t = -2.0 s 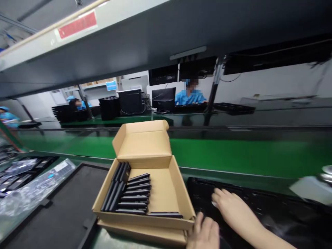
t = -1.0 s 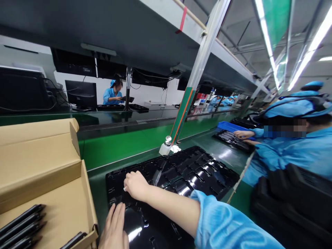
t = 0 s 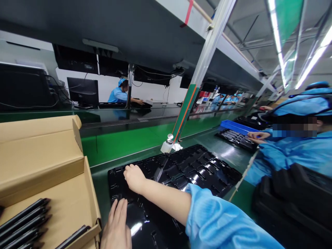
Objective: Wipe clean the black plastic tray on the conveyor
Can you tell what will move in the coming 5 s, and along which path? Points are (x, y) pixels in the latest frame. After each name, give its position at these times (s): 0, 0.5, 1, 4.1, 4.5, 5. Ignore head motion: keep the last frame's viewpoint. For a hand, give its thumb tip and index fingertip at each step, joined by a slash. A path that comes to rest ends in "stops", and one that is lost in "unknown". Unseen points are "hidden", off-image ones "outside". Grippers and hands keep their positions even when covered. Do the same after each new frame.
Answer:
small white cleaning cloth: (128, 186) (128, 187) (126, 181) (123, 196) (144, 235) (142, 237)
right hand: (129, 180)/(128, 180) (128, 186)/(128, 186) (127, 184)/(128, 182) (124, 192)/(125, 192) (143, 237)/(145, 236) (140, 233)/(143, 231)

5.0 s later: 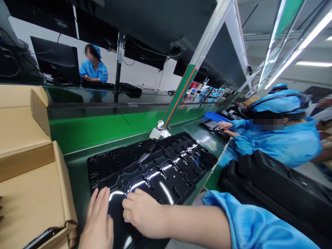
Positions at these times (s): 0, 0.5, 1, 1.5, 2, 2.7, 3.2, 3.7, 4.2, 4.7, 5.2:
small white cleaning cloth: (126, 220) (123, 203) (120, 189) hidden hidden (131, 206) (132, 207) (126, 219) (125, 218) (126, 216) (123, 212)
right hand: (124, 216)/(127, 214) (124, 213)/(126, 213) (123, 212)/(125, 211) (123, 212)/(125, 211) (123, 214)/(126, 213) (127, 199)/(129, 198) (139, 206)/(127, 202) (126, 221)/(125, 219) (125, 216)/(127, 217) (130, 221)/(130, 221) (127, 211)/(128, 212)

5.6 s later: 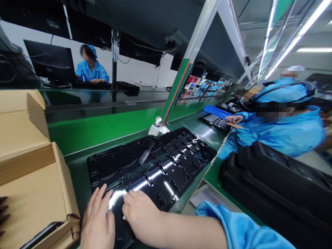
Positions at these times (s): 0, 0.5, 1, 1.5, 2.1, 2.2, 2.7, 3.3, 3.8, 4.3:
small white cleaning cloth: (124, 217) (125, 211) (125, 204) (126, 210) (122, 205) (126, 220) (139, 185) (126, 216) (123, 205) (125, 211)
right hand: (128, 215)/(127, 209) (122, 211)/(127, 211) (127, 207)/(126, 210) (131, 207)/(128, 213) (129, 206)/(127, 211) (129, 212)/(127, 216) (134, 184)/(132, 187) (128, 213)/(128, 212) (130, 210)/(129, 208) (130, 214)/(128, 209)

